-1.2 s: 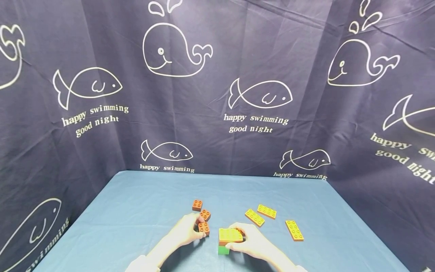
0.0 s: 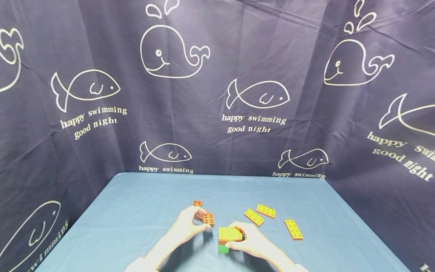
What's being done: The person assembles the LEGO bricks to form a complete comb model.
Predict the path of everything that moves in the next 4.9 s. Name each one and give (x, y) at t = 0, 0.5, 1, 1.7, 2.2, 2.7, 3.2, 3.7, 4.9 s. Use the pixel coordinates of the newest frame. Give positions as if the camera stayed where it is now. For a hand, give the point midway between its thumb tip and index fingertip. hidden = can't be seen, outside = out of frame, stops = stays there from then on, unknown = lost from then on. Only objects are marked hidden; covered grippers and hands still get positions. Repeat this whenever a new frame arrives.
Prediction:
orange square LEGO brick: (209, 220) (215, 220) (219, 224) (224, 227) stops
left hand: (213, 221) (219, 220) (224, 224) (228, 229) stops

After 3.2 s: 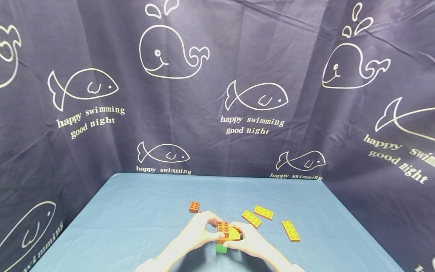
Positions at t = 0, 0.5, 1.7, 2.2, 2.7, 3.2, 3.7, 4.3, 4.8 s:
right hand: (228, 239) (228, 239) (228, 238) (228, 238) (228, 238) (237, 237) (243, 226) (251, 212) (258, 211)

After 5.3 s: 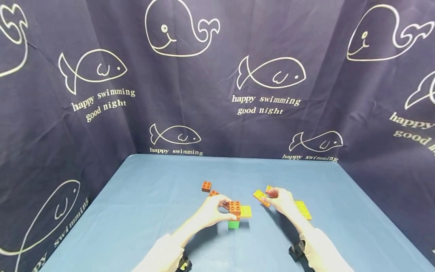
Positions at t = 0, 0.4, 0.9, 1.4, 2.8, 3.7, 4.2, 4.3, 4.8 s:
yellow flat LEGO plate: (262, 198) (262, 198) (262, 198) (262, 197) (262, 188) (247, 198) (241, 202) (241, 204) (239, 205)
right hand: (270, 198) (270, 201) (269, 201) (269, 201) (266, 189) (251, 200) (246, 205) stops

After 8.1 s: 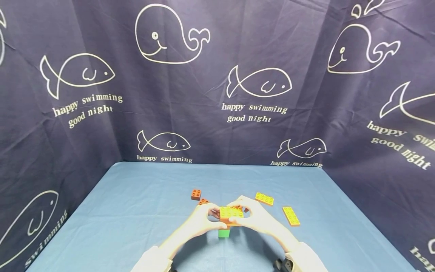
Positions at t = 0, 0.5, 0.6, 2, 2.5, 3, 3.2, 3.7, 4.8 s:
left hand: (228, 220) (228, 221) (228, 221) (229, 222) (227, 222) (226, 221) (224, 218) (216, 204) (208, 200)
right hand: (233, 215) (235, 214) (234, 216) (232, 222) stops

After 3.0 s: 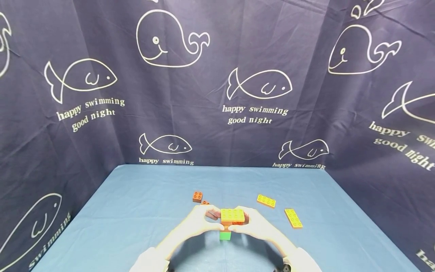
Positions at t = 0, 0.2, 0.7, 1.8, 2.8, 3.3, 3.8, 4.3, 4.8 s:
left hand: (227, 223) (225, 220) (217, 206) (209, 202) (209, 209) (208, 208) (209, 203) (212, 201) (214, 200)

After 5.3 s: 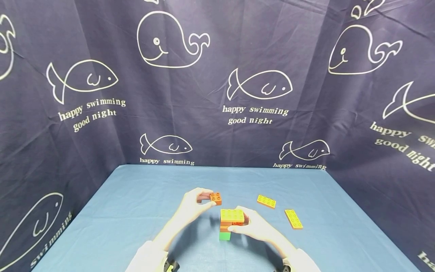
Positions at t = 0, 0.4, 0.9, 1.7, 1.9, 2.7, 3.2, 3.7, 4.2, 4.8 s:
orange square LEGO brick: (215, 199) (220, 201) (225, 206) (227, 209) stops
left hand: (219, 199) (222, 201) (227, 206) (229, 209) (230, 210) (231, 211) stops

